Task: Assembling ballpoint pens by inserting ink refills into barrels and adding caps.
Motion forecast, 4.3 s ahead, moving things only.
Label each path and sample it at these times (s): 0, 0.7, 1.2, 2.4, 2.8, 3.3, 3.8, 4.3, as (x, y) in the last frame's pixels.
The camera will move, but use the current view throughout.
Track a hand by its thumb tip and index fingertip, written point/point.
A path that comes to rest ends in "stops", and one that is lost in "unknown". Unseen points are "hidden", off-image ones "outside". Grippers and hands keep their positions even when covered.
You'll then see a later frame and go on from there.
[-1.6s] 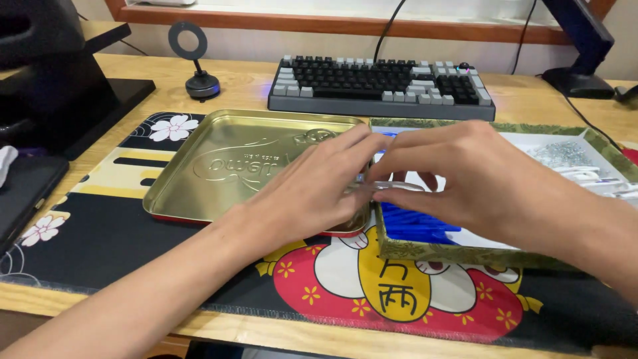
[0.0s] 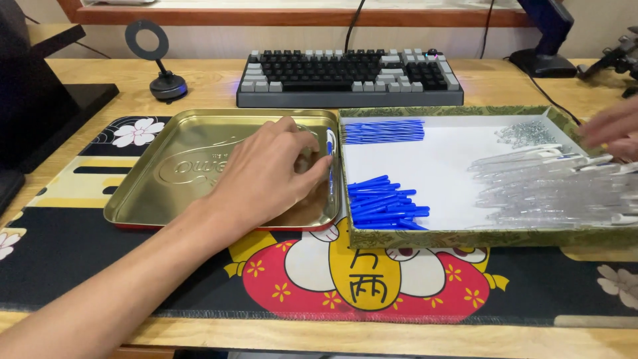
clear pen barrel with white clip: (331, 165) (317, 120) (350, 114) (380, 140) (338, 120) (335, 112) (342, 123) (322, 119)
blue pen cap: (330, 146) (330, 103) (372, 95) hidden (447, 111) (373, 185) hidden hidden
blue ink refill: hidden hidden hidden hidden (390, 105) (369, 100) (379, 118) (405, 105)
left hand: (329, 160)/(308, 169) (308, 129)/(310, 138) (342, 114)/(364, 115) (364, 140)/(372, 139) (322, 115)/(334, 127) (316, 106)/(330, 119) (329, 119)/(342, 128) (310, 110)/(323, 120)
right hand: (596, 144)/(566, 140) (359, 142)/(360, 142) (355, 149)/(347, 149) (421, 145)/(411, 141) (464, 120)/(461, 123) (384, 189)/(376, 185) (399, 121)/(395, 86) (450, 101)/(442, 101)

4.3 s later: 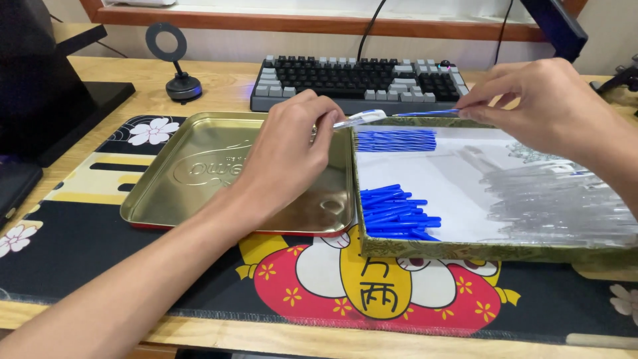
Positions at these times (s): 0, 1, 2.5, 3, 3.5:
clear pen barrel with white clip: (344, 123) (347, 126) (376, 141) (372, 134) (398, 151)
blue ink refill: (424, 113) (400, 150) hidden hidden hidden
small clear pen tip: hidden hidden (402, 148) (468, 124) hidden
left hand: (333, 114)/(345, 124) (334, 116)/(346, 125) (356, 140)/(374, 135) (364, 130)/(365, 127) (387, 149)/(395, 145)
right hand: (470, 111)/(461, 110) (403, 143)/(408, 141) (401, 163)/(401, 169) (473, 137)/(476, 131) (491, 136)/(483, 130)

